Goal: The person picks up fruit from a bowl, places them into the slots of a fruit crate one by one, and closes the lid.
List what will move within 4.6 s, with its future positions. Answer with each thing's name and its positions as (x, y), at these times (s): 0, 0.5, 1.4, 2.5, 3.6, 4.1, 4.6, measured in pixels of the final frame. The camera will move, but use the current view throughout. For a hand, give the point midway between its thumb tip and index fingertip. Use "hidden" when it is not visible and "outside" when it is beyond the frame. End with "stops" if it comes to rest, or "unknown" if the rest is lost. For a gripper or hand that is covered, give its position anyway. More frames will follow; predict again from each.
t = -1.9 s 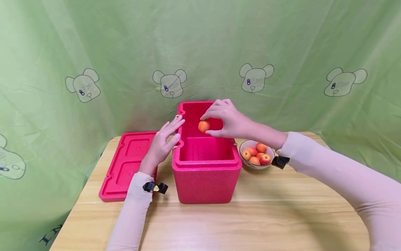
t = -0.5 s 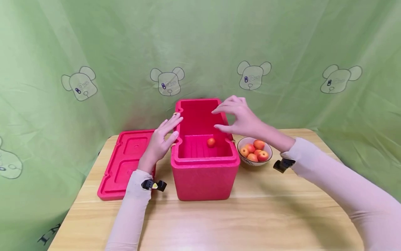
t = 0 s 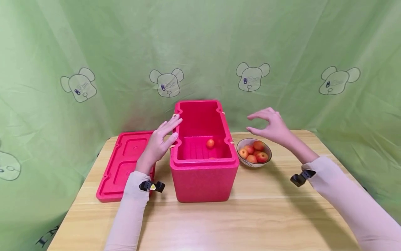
small yellow-orange fruit: (243, 153) (243, 153) (243, 151) (243, 135) (215, 112) (200, 124) (196, 144)
right hand: (256, 124) (257, 145) (250, 153) (252, 136) (225, 111) (210, 124) (207, 130)

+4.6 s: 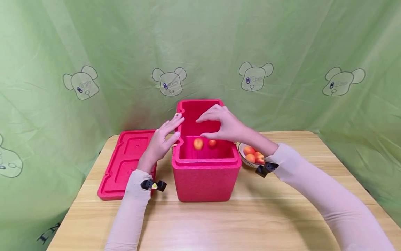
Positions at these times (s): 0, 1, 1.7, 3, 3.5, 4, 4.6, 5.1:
small yellow-orange fruit: (198, 144) (214, 149) stops
small red-yellow fruit: (261, 160) (261, 160) (261, 160) (262, 159) (262, 159) (260, 150) (259, 126) (245, 105)
right hand: (209, 129) (223, 122) (263, 133) (269, 159) (271, 160) (268, 150) (268, 127) (254, 106)

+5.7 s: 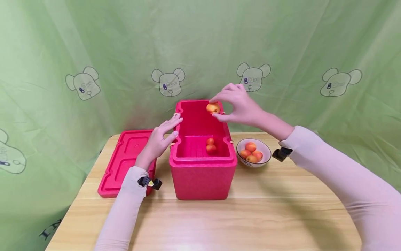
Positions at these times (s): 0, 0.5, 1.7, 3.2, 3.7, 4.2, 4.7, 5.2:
small red-yellow fruit: (213, 108) (201, 121) (194, 136) stops
small orange-red fruit: (251, 147) (251, 147) (251, 147) (251, 147) (251, 147) (250, 146) (250, 146) (251, 137)
right hand: (221, 110) (210, 123) (207, 126) (261, 136) (260, 146) (258, 147) (258, 148) (259, 138)

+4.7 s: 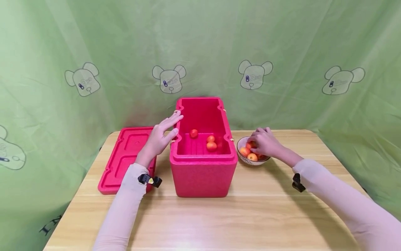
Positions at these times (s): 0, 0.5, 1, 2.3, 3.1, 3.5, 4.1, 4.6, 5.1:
small orange-red fruit: (251, 144) (252, 136) (250, 114) (202, 123) (200, 138) (196, 140) (190, 142) stops
right hand: (259, 146) (260, 137) (260, 115) (211, 125) (210, 136) (213, 134) (238, 123) (262, 133) (265, 146)

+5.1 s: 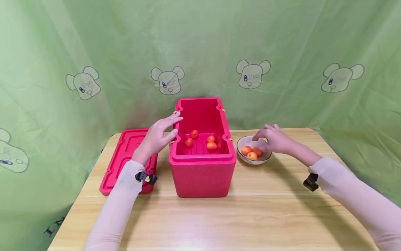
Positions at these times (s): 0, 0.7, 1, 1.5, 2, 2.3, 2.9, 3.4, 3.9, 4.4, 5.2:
small yellow-orange fruit: (252, 156) (252, 156) (250, 156) (250, 155) (250, 148) (248, 138) (250, 119) (239, 106) (219, 109) (205, 120) (192, 142)
right hand: (264, 145) (261, 156) (259, 156) (260, 156) (259, 149) (257, 139) (259, 120) (249, 107) (230, 111) (215, 122) (210, 132)

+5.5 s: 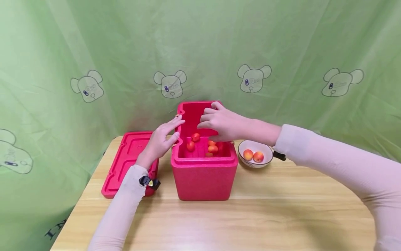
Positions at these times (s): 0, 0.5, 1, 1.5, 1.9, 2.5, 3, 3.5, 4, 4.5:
small orange-red fruit: (258, 157) (258, 157) (258, 157) (258, 157) (258, 157) (257, 154) (257, 154) (257, 153) (255, 140) (246, 122)
right hand: (213, 134) (229, 127) (256, 129) (262, 145) (265, 153) (264, 156) (263, 155) (264, 154) (263, 142) (253, 125)

